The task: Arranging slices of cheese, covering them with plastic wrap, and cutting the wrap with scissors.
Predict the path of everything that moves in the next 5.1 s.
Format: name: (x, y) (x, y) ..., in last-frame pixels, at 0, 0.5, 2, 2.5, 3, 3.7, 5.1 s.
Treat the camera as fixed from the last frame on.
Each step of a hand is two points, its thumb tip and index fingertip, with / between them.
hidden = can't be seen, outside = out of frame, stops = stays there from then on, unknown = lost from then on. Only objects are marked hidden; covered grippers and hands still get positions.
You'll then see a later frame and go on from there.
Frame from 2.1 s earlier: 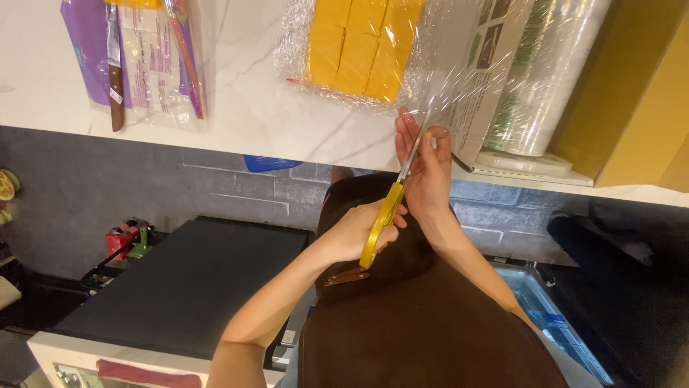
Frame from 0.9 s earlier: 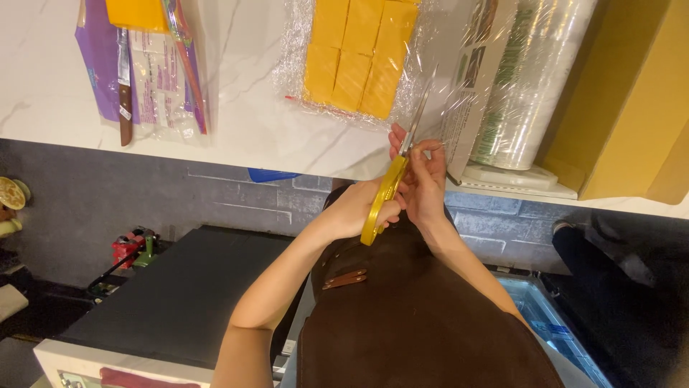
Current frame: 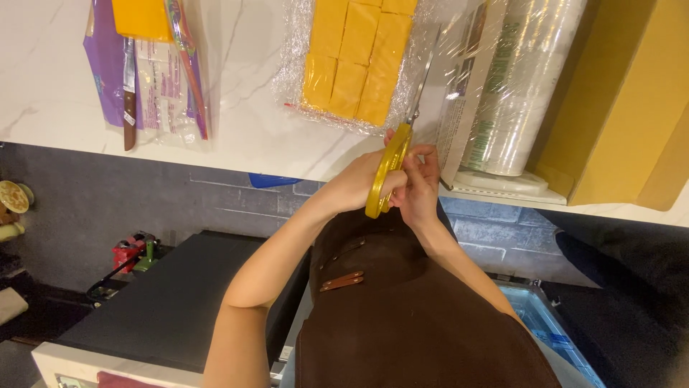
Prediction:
yellow-handled scissors: (405, 129) (417, 96) outside outside outside outside outside
sheet of clear plastic wrap: (385, 56) (385, 47) (396, 35) (396, 32) (394, 35) (382, 38) outside
left hand: (401, 179)/(402, 181) (414, 144)/(420, 142) (457, 25)/(461, 30) (459, 14)/(466, 19) (464, 11)/(467, 14) (456, 7)/(464, 10) outside
right hand: (407, 155)/(409, 153) (407, 159)/(413, 143) (403, 151)/(403, 152) (399, 152)/(405, 151) (393, 148)/(401, 137) (376, 132)/(395, 120) (407, 82)/(427, 63)

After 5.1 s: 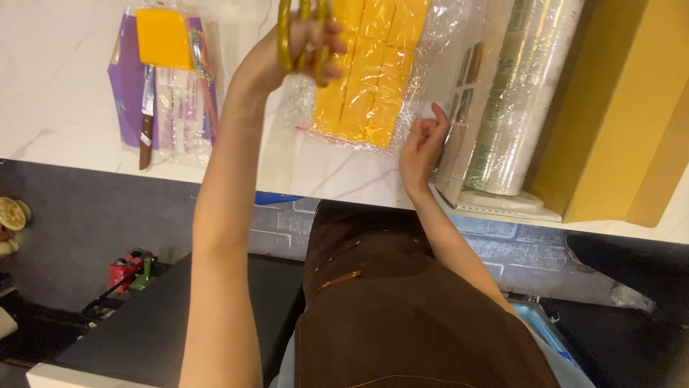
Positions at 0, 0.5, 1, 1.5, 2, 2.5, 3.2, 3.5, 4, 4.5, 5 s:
yellow-handled scissors: (307, 16) outside hidden hidden hidden hidden outside hidden hidden hidden hidden
stack of orange cheese slices: (165, 39) (165, 39) (165, 39) (165, 39) (165, 39) (165, 39) (165, 39) (165, 39) (165, 39) (165, 39) (146, 30)
left hand: (323, 28)/(336, 30) outside unknown
right hand: (415, 121)/(434, 104) (412, 115)/(431, 101) (291, 90)/(298, 58) (276, 60)/(302, 28) (355, 121)/(365, 99) (322, 84)/(328, 52) (334, 21)/outside (310, 100)/(327, 61) (290, 69)/(298, 22) (251, 107)/(252, 83) (222, 89)/(225, 67)

